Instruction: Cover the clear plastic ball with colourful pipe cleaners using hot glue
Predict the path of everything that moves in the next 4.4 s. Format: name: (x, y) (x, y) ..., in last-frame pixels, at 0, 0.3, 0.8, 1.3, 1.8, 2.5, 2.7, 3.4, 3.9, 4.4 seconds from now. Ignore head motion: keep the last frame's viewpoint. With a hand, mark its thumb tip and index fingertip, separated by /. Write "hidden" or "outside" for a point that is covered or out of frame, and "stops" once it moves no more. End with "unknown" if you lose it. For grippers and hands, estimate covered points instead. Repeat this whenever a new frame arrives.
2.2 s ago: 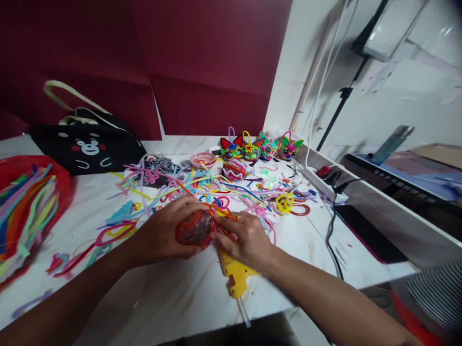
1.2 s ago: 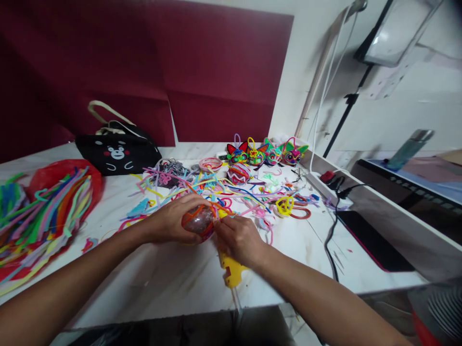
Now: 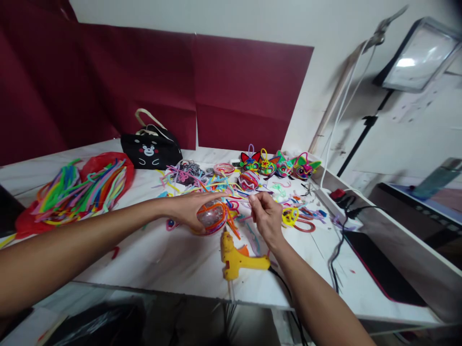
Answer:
left hand: (202, 231)/(227, 197) (211, 232)/(227, 197) (209, 207)/(219, 192) (206, 205)/(215, 189) (205, 210)/(212, 195) (202, 226)/(211, 197) (201, 228)/(207, 193) (200, 227)/(210, 196) (198, 204)/(209, 193) (199, 207)/(208, 196)
right hand: (251, 195)/(253, 208) (245, 197)/(250, 211) (243, 199)/(244, 208) (244, 198)/(251, 213) (247, 204)/(246, 207) (248, 204)/(246, 202) (248, 204)/(247, 201) (245, 203)/(248, 212) (248, 212)/(242, 212) (234, 216)/(232, 213)

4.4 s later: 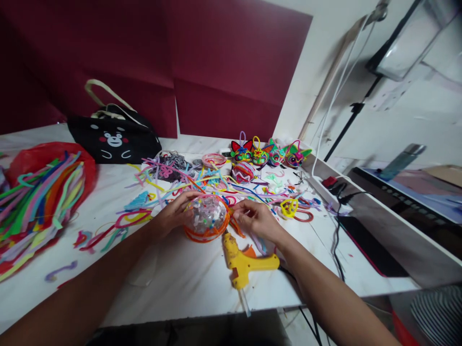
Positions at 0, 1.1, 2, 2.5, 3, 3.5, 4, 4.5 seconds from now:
clear plastic ball wrapped with pipe cleaners: (206, 217) (203, 227) (197, 210) (196, 188) (198, 197) (198, 199) (206, 203) (210, 207)
red-handled scissors: (300, 214) (300, 214) (300, 214) (300, 214) (299, 211) (315, 202) (315, 201) (265, 212)
yellow pipe cleaner ornament: (289, 208) (289, 208) (289, 208) (289, 208) (289, 208) (293, 212) (296, 216) (296, 216)
left hand: (194, 210)/(202, 195) (207, 227)/(211, 201) (193, 206)/(198, 184) (183, 183)/(190, 173) (182, 186)/(192, 186) (192, 187)/(200, 183) (192, 191)/(198, 189) (193, 192)/(200, 186)
right hand: (235, 215)/(232, 212) (244, 211)/(239, 207) (296, 243)/(286, 236) (351, 239)/(343, 240) (302, 210)/(296, 207) (329, 203)/(323, 195) (317, 214)/(300, 202) (263, 217)/(264, 218)

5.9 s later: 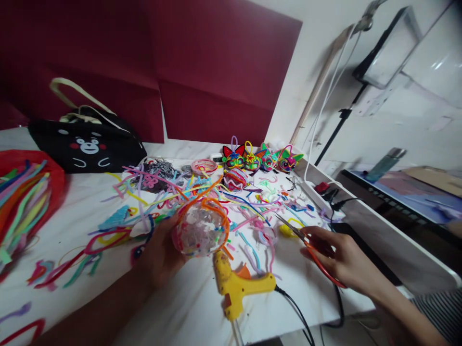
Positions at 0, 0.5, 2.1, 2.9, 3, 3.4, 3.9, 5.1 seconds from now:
yellow hot glue gun: (235, 286) (235, 286) (235, 286) (271, 273) (273, 263) (256, 249) (244, 250) (239, 255)
right hand: (300, 247)/(299, 241) (302, 253)/(300, 246) (282, 271)/(270, 263) (275, 283)/(260, 270) (271, 277)/(260, 268) (254, 266)/(249, 263) (244, 266)/(244, 265) (245, 269)/(247, 271)

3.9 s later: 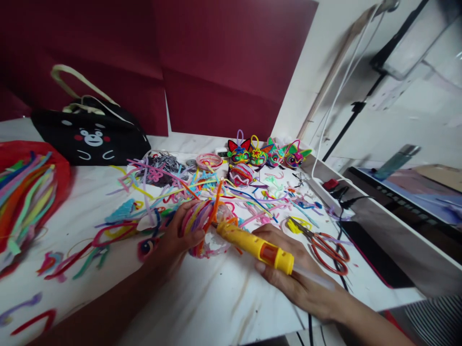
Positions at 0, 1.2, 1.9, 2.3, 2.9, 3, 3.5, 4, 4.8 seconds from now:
yellow hot glue gun: (256, 247) (251, 252) (252, 253) (254, 242) (257, 246) (256, 245) (256, 254) (257, 259) (273, 249)
right hand: (256, 264)/(256, 263) (258, 267)/(259, 269) (259, 267)/(259, 268) (260, 258)/(262, 262) (264, 263)/(263, 264) (264, 259)/(264, 263) (264, 271)/(262, 271) (267, 276)/(262, 274) (274, 266)/(265, 257)

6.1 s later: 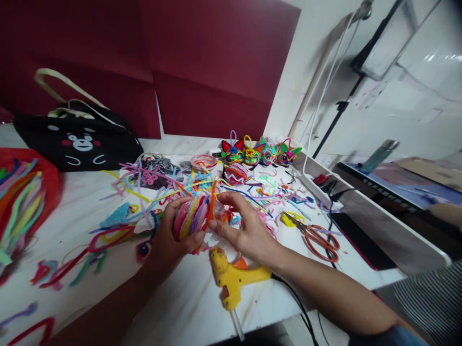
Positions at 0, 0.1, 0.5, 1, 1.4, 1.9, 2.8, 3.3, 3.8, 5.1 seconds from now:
red-handled scissors: (313, 237) (313, 237) (313, 237) (313, 237) (313, 237) (313, 237) (313, 237) (313, 237) (315, 229) (237, 235)
right hand: (210, 223)/(215, 200) (210, 222)/(214, 203) (215, 227)/(217, 206) (213, 229)/(218, 207) (215, 231)/(222, 206) (211, 233)/(221, 210) (214, 229)/(215, 215) (334, 206)/(336, 220) (322, 239)/(314, 229) (239, 240)/(238, 231)

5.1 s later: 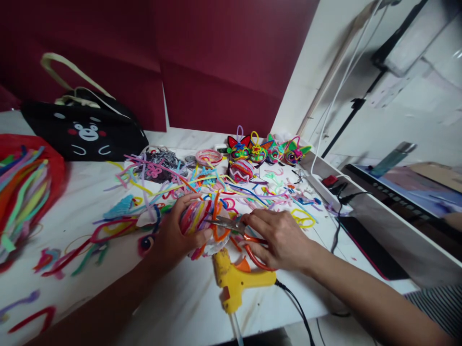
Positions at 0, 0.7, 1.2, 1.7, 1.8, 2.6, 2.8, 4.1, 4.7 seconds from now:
clear plastic ball wrapped with pipe cleaners: (204, 224) (204, 224) (203, 223) (193, 212) (192, 213) (204, 215) (218, 218) (260, 219) (251, 211)
red-handled scissors: (245, 237) (244, 232) (250, 226) (294, 217) (304, 219) (344, 231) stops
left hand: (209, 227)/(199, 198) (208, 223)/(197, 196) (208, 221)/(196, 196) (177, 195)/(184, 195) (175, 194)/(183, 194) (194, 184)/(212, 189) (212, 186)/(225, 195) (260, 205)/(248, 188) (253, 186)/(244, 184)
right hand: (243, 240)/(243, 230) (240, 233)/(239, 223) (236, 227)/(243, 230) (288, 216)/(286, 209) (299, 219)/(296, 212) (291, 225)/(285, 213) (258, 248)/(259, 200) (256, 240)/(272, 194) (258, 227)/(260, 187)

